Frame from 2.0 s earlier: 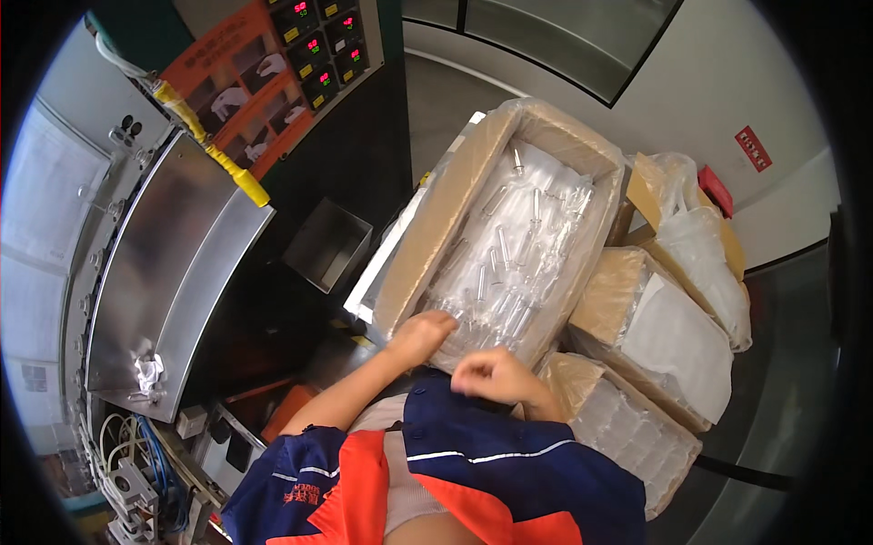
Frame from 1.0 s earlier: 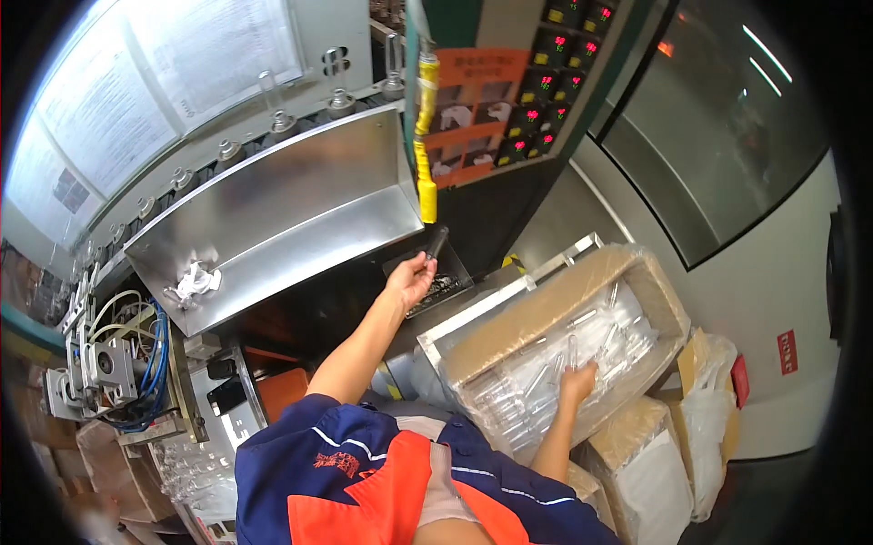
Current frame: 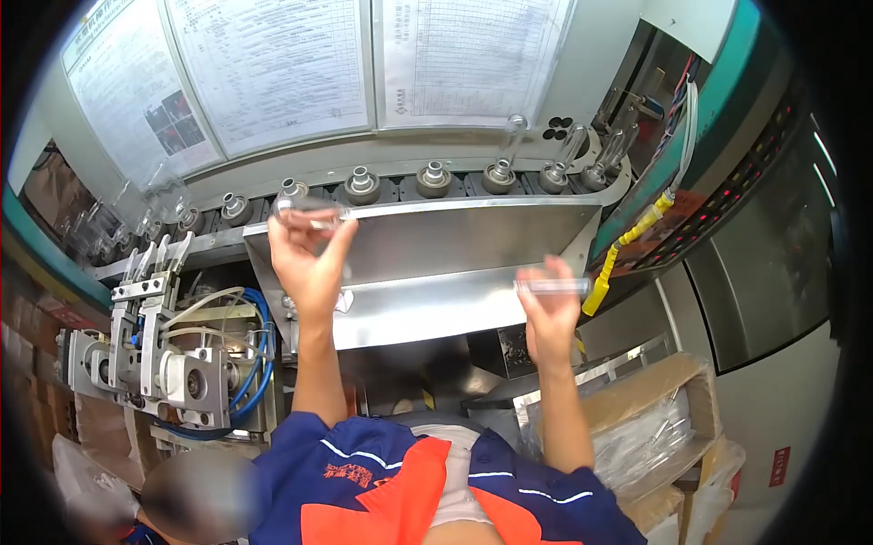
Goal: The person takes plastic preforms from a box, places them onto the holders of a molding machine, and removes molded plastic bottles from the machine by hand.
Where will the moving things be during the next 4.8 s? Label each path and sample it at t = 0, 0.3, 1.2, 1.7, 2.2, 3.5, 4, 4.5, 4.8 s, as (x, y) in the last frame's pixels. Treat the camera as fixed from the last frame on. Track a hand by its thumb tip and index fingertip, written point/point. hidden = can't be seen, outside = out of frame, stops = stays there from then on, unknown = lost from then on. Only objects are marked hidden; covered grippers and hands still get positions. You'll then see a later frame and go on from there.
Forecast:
clear plastic preform: (311, 214) (346, 144) (510, 142) stops
clear plastic preform: (552, 286) (462, 146) (553, 160) stops
clear plastic preform: hidden hidden hidden hidden (613, 459) (412, 332) (284, 179) (376, 142) (372, 144)
clear plastic preform: hidden hidden hidden hidden (608, 450) (582, 324) (473, 204) (468, 139) (448, 144)
left hand: (349, 222)/(313, 217) (367, 167)/(332, 162) (549, 387)/(549, 384) (555, 493)/(557, 492) (578, 483)/(583, 479) (424, 365)/(408, 349) (321, 192)/(284, 200) (392, 168)/(360, 160) (388, 174)/(358, 167)
right hand: (519, 294)/(544, 261) (450, 168)/(466, 142) (568, 454)/(570, 455) (594, 475)/(606, 473) (594, 461)/(606, 459) (581, 324)/(577, 322) (453, 213)/(488, 172) (454, 172)/(477, 134) (450, 184)/(474, 156)

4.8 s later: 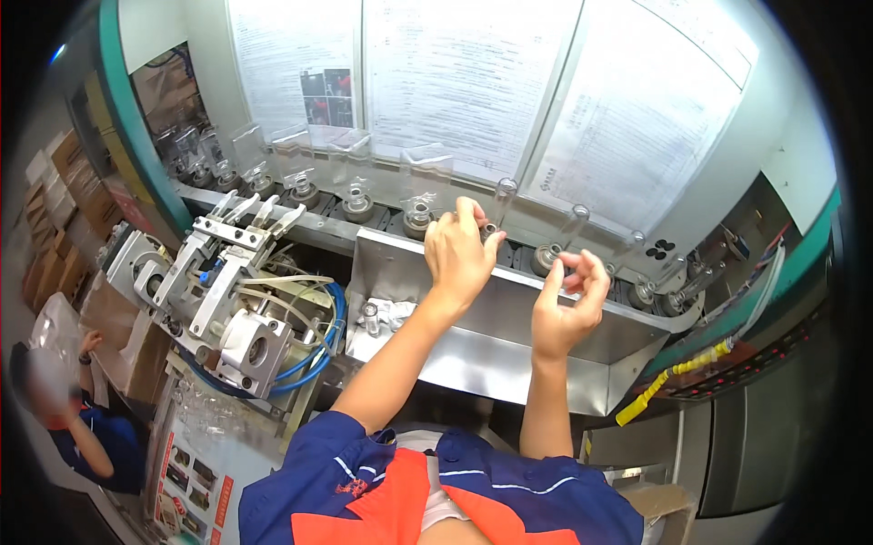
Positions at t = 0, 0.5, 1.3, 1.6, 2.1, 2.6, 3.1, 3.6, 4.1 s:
clear square plastic bottle: (351, 163) (351, 163) (352, 146) (246, 282) (164, 460) (200, 470) (211, 445) hidden hidden
clear square plastic bottle: (426, 177) (426, 177) (454, 194) (439, 243) (233, 455) (228, 457) (222, 427) hidden hidden
clear square plastic bottle: hidden hidden hidden hidden hidden hidden hidden (170, 182) (217, 148)
left hand: (500, 234)/(479, 218) (356, 214)/(323, 203) (358, 191)/(314, 179) (325, 288)/(258, 300) (187, 487)/(172, 486) (209, 471)/(204, 464) (218, 449)/(216, 440) (160, 393)/(155, 393) (255, 185)/(216, 162)
right hand: (555, 268)/(585, 252) (433, 231)/(465, 190) (447, 225)/(485, 185) (427, 259)/(470, 214) (260, 450)/(230, 419) (237, 457)/(232, 451) (227, 440)/(226, 434) (244, 488)/(231, 484) (320, 197)/(342, 161)

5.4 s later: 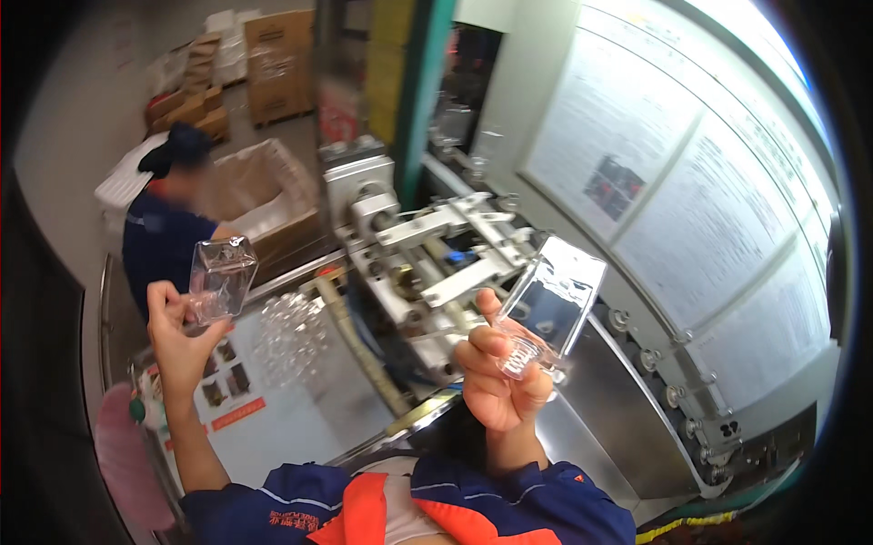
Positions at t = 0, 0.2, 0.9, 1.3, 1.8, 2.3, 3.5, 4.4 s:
clear square plastic bottle: (220, 279) (186, 353) (232, 334) hidden hidden hidden hidden hidden
clear square plastic bottle: (551, 300) (317, 369) (255, 354) hidden hidden hidden hidden hidden
clear plastic preform: hidden hidden hidden hidden hidden hidden outside (545, 483)
clear plastic preform: hidden hidden hidden hidden hidden hidden outside (604, 542)
left hand: (219, 320)/(188, 307) (186, 383)/(170, 379) (242, 334)/(248, 330) (248, 342)/(249, 326) (351, 440)/(339, 445) outside outside (515, 485)/(521, 483)
right hand: (529, 375)/(486, 289) (328, 405)/(337, 324) (257, 372)/(256, 371) (259, 382)/(260, 379) (400, 457)/(400, 453) outside outside (598, 542)/(597, 538)

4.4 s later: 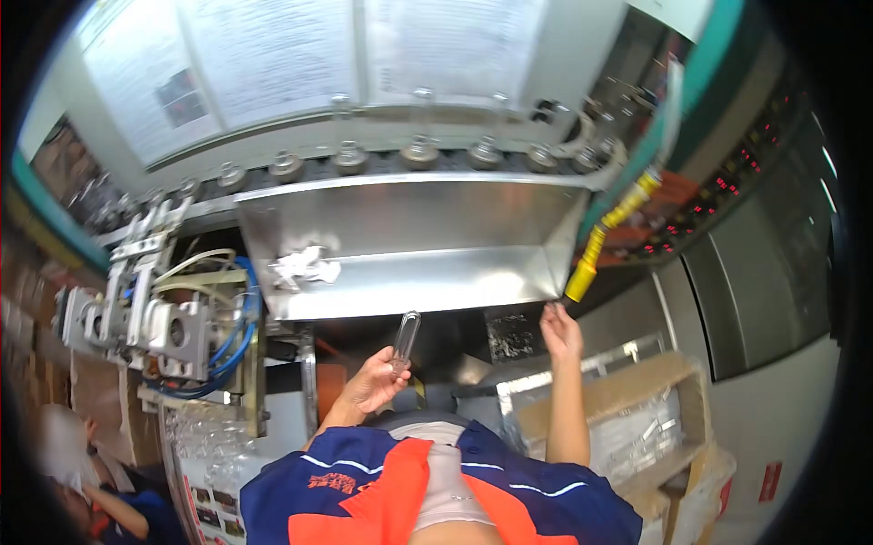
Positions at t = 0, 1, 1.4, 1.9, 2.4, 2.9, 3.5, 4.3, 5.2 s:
clear plastic preform: (405, 341) (260, 143) (342, 124) stops
clear plastic preform: (561, 305) (376, 120) (418, 121) stops
clear plastic preform: hidden hidden hidden hidden (530, 468) (553, 469) (525, 313) (262, 217) (215, 153)
clear plastic preform: hidden hidden hidden hidden hidden (637, 438) (635, 420) (553, 316) (295, 130)
left hand: (391, 365)/(399, 356) (291, 162)/(257, 155) (350, 150)/(320, 134) (529, 422)/(525, 416) (530, 449)/(531, 451) (532, 461)/(535, 455) (522, 303)/(521, 306) (298, 233)/(274, 239) (275, 243)/(241, 229)
right hand: (559, 308)/(554, 306) (374, 154)/(387, 131) (471, 291)/(488, 268) (547, 471)/(550, 471) (569, 490)/(570, 487) (627, 450)/(631, 452) (633, 424)/(637, 427) (543, 324)/(542, 318) (287, 159)/(296, 123)

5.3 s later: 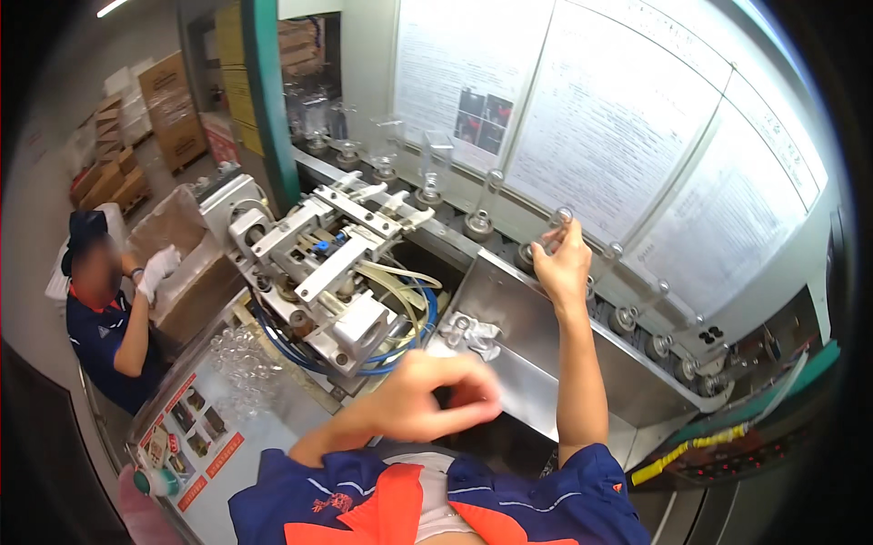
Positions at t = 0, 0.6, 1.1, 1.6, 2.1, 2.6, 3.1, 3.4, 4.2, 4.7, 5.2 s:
clear square plastic bottle: (387, 144) (387, 144) (384, 136) (352, 100) (148, 356) (207, 372) (182, 373) (182, 373) hidden hidden hidden
clear square plastic bottle: (435, 162) (435, 162) (436, 163) (471, 169) (227, 456) (226, 425) (226, 403) (210, 399) hidden hidden hidden
left hand: (490, 400)/(484, 380) (371, 173)/(337, 140) (390, 174)/(358, 139) (382, 138)/(347, 106) (156, 383)/(138, 375) (203, 366)/(206, 365) (234, 385)/(235, 375) (225, 411)/(223, 404) (202, 409)/(193, 399) (414, 465)/(410, 461) outside
right hand: (536, 247)/(560, 222) (449, 219)/(466, 195) (429, 197)/(456, 177) (427, 202)/(473, 163) (296, 469)/(269, 425) (271, 420)/(257, 409) (259, 401)/(244, 381) (242, 410)/(219, 383) (315, 467)/(303, 454) (505, 541)/(507, 539) outside

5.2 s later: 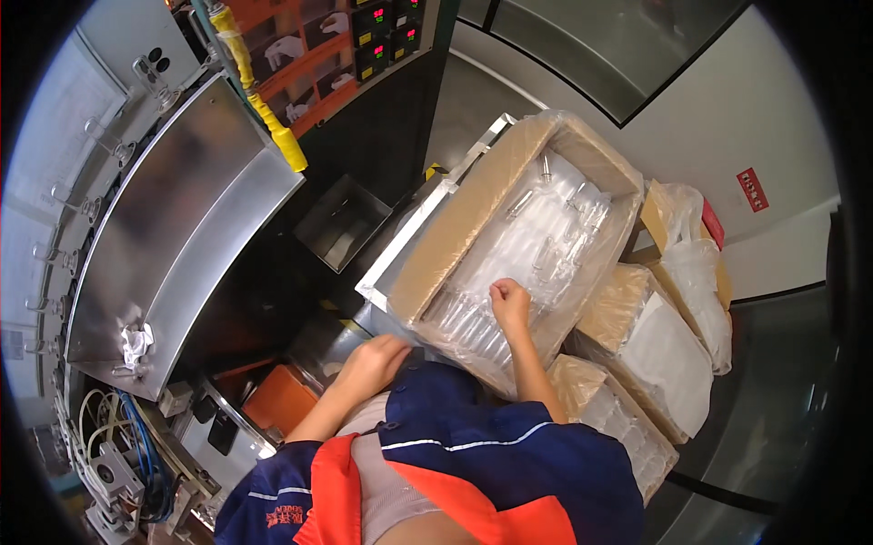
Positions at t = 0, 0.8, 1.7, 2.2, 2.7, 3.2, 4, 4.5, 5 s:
clear plastic preform: hidden (466, 299) (321, 263) (117, 366) (43, 362) (42, 350) (33, 357) stops
clear plastic preform: hidden (525, 207) (340, 172) (273, 240) (50, 289) (41, 314) hidden hidden hidden
clear square plastic bottle: hidden hidden hidden hidden hidden hidden (39, 385) hidden (42, 411)
left hand: (404, 352)/(406, 344) (447, 310)/(444, 305) (306, 276)/(318, 277) (145, 353)/(142, 367) (55, 350)/(47, 375) (59, 347)/(46, 368) unknown
right hand: (493, 288)/(494, 287) (498, 215)/(513, 218) (343, 192)/(348, 181) (277, 264)/(270, 242) (59, 304)/(44, 282) (52, 315)/(40, 302) (61, 376)/(45, 350) (54, 401)/(35, 371) (75, 396)/(52, 366)

